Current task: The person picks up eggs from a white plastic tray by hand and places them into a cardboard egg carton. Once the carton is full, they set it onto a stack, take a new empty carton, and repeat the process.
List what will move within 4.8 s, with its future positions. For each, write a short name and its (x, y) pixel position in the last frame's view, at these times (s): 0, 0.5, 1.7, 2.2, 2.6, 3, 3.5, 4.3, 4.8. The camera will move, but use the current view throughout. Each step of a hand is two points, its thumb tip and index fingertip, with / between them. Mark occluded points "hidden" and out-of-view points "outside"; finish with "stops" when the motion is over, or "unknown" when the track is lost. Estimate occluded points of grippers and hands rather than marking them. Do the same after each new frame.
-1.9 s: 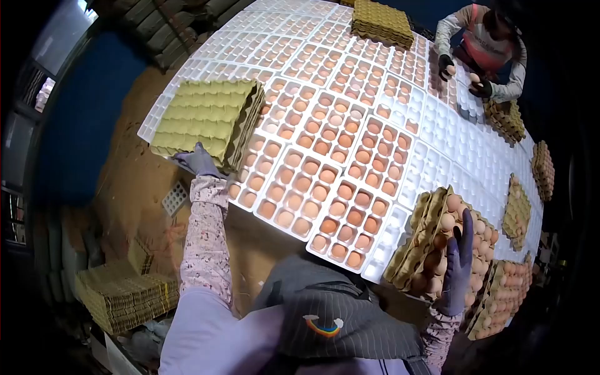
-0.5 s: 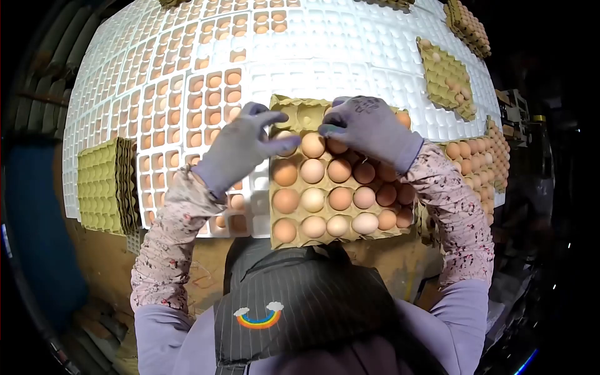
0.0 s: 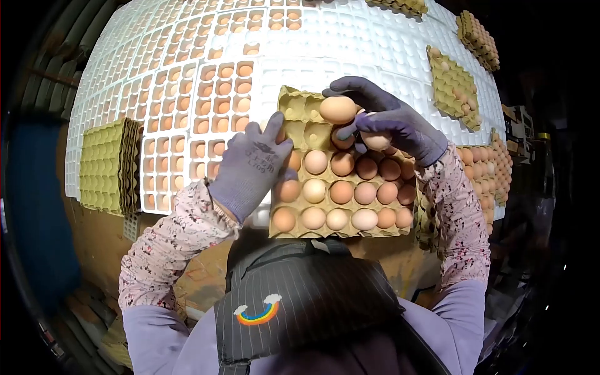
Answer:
handful of eggs: (284, 145) (237, 173) (236, 34) hidden hidden hidden hidden hidden hidden
handful of eggs: (352, 124) (321, 151) (268, 29) (254, 20) hidden hidden hidden hidden hidden
handful of eggs: hidden hidden hidden hidden (345, 115) (340, 105) (348, 141) (290, 45) (282, 40)
handful of eggs: hidden hidden hidden hidden (372, 124) (381, 124) (397, 130) (325, 41) (307, 37)
left hand: (284, 172)/(284, 148) (214, 159)/(245, 155) (248, 28)/(248, 19) (242, 34)/(239, 22) (324, 98)/(331, 84) (336, 84)/(345, 87) (349, 156)/(355, 133) (295, 49)/(291, 41) (279, 46)/(279, 32)
right hand: (359, 116)/(339, 110) (326, 175)/(319, 150) (269, 38)/(267, 33) (294, 27)/(292, 21) (370, 116)/(364, 93) (375, 122)/(369, 97) (394, 136)/(378, 122) (324, 47)/(328, 40) (302, 53)/(296, 41)

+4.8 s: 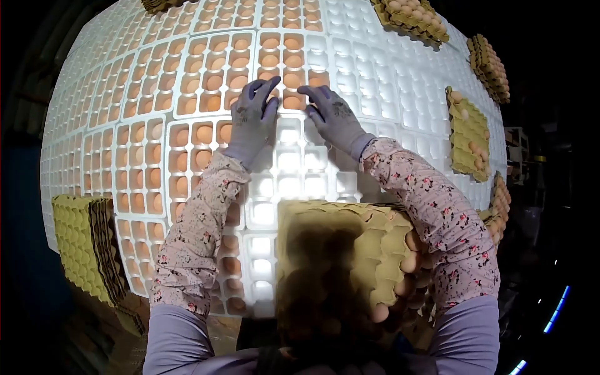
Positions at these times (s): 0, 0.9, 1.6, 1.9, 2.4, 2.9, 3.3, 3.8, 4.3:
handful of eggs: hidden (401, 239) (406, 251) (387, 243) (246, 166) (262, 161) stops
handful of eggs: hidden (465, 239) (420, 261) (461, 268) (427, 206) (293, 155) (305, 150) stops
left hand: (276, 102)/(276, 78) (423, 241)/(433, 225) (432, 281)/(440, 257) (402, 284)/(401, 276) (263, 187)/(247, 167) (268, 186)/(260, 166) (301, 172)/(297, 140) (274, 287)/(282, 267) (279, 309)/(293, 288)
right hand: (307, 111)/(300, 91) (476, 238)/(463, 232) (419, 281)/(426, 266) (486, 268)/(460, 262) (438, 219)/(427, 191) (291, 168)/(280, 156) (315, 112)/(303, 93) (411, 276)/(401, 261) (413, 273)/(406, 257)

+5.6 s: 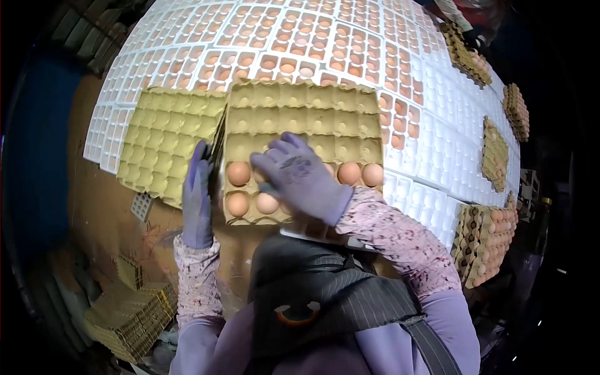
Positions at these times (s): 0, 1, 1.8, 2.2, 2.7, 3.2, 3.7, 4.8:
handful of eggs: hidden hidden (288, 169) (224, 180) (228, 208) (387, 163) (377, 157) hidden
handful of eggs: hidden hidden (368, 168) (344, 169) (397, 189) (426, 165) (411, 159) hidden
handful of eggs: hidden hidden hidden hidden (280, 201) (280, 201) (280, 201) (249, 199)
left hand: (199, 163)/(205, 147) (236, 171)/(232, 147) (288, 180)/(290, 153) (234, 207)/(233, 180) (206, 199)/(247, 199) (414, 177)/(406, 163) (400, 165)/(400, 150) (258, 196)/(258, 180)
right hand: (262, 185)/(259, 167) (475, 132)/(472, 120) (361, 165)/(357, 158) (342, 172)/(334, 152) (419, 184)/(387, 174) (422, 174)/(428, 162) (414, 156)/(413, 151) (351, 211)/(359, 188)

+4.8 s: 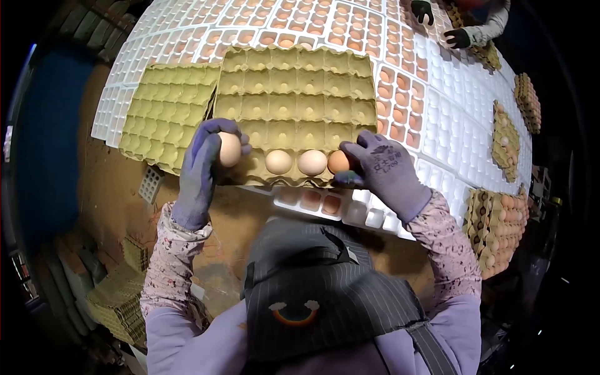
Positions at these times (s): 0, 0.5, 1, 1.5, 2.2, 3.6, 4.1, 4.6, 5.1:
cardboard egg tray: (295, 114) (295, 114) (295, 114) (295, 114) (290, 119) (161, 108) stops
handful of eggs: (229, 149) (255, 168) (383, 223) (381, 175) (387, 185) hidden hidden hidden hidden
handful of eggs: (339, 162) (318, 154) (426, 190) (393, 175) hidden hidden hidden hidden hidden
handful of eggs: hidden hidden hidden hidden hidden (273, 54) (350, 95) (491, 144) (420, 116)
left hand: (233, 141)/(238, 130) (226, 140)/(270, 164) (386, 229)/(390, 207) (386, 179)/(383, 162) (241, 161)/(198, 147) (247, 63)/(253, 47) (311, 88)/(321, 53) (333, 120)/(321, 94) (245, 102)/(241, 86)
right hand: (344, 175)/(351, 150) (316, 172)/(325, 147) (417, 198)/(424, 183) (392, 165)/(389, 152) (393, 172)/(395, 155) (277, 49)/(275, 40) (364, 75)/(335, 83) (503, 147)/(498, 145) (416, 93)/(404, 85)

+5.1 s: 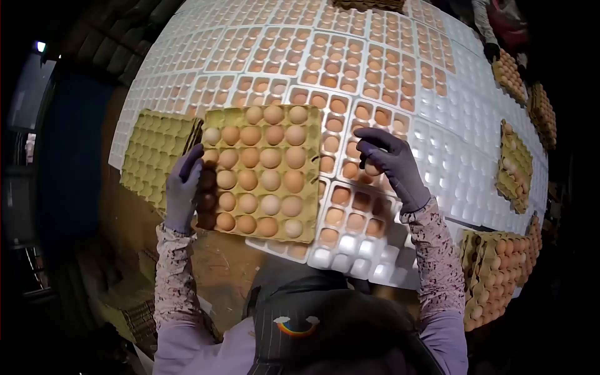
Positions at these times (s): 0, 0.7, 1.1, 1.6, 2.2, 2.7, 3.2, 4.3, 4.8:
handful of eggs: (372, 167) (295, 111) (268, 112) (306, 131) (384, 252) (370, 261) (364, 260) hidden hidden
handful of eggs: (212, 136) (190, 126) (198, 133) (253, 114) (262, 217) (334, 244) (332, 244) hidden hidden
handful of eggs: hidden hidden hidden hidden hidden hidden hidden (203, 158) (218, 152)
handful of eggs: hidden hidden hidden hidden hidden hidden hidden (273, 136) (289, 155)
left hand: (196, 167)/(195, 151) (186, 127)/(192, 110) (207, 119)/(216, 119) (253, 125)/(254, 104) (256, 219)/(280, 201) (343, 261)/(344, 242) (355, 259)/(358, 241) (206, 162)/(205, 148) (222, 161)/(227, 143)
right hand: (364, 141)/(355, 132) (291, 114)/(303, 104) (272, 106)/(272, 97) (290, 147)/(311, 107) (395, 245)/(390, 238) (364, 272)/(365, 259) (373, 272)/(373, 257) (274, 139)/(280, 125) (296, 163)/(298, 145)

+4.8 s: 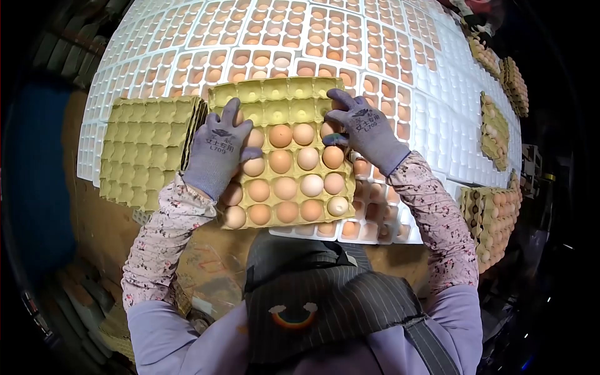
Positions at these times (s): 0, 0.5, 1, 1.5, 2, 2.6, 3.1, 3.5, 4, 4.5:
handful of eggs: (247, 133) (312, 177) (407, 227) (398, 227) stops
handful of eggs: (331, 129) (413, 191) (432, 231) (422, 225) stops
handful of eggs: hidden hidden hidden hidden (270, 174) (248, 160) (278, 130) (378, 182) (433, 193) (429, 185)
handful of eggs: hidden hidden hidden hidden (344, 163) (310, 124) (334, 149) (416, 207) (444, 198) (439, 191)
left hand: (251, 144)/(254, 121) (339, 172)/(333, 153) (421, 243)/(427, 230) (424, 191)/(428, 175) (268, 183)/(261, 159) (254, 172)/(246, 150) (277, 144)/(278, 122) (370, 154)/(377, 173) (431, 204)/(432, 188) (440, 158)/(440, 143)
right hand: (333, 138)/(333, 119) (434, 180)/(409, 177) (434, 240)/(437, 229) (426, 213)/(429, 202) (359, 172)/(354, 157) (315, 132)/(312, 121) (332, 153)/(329, 138) (426, 197)/(404, 194) (438, 206)/(442, 192) (437, 172)/(439, 162)

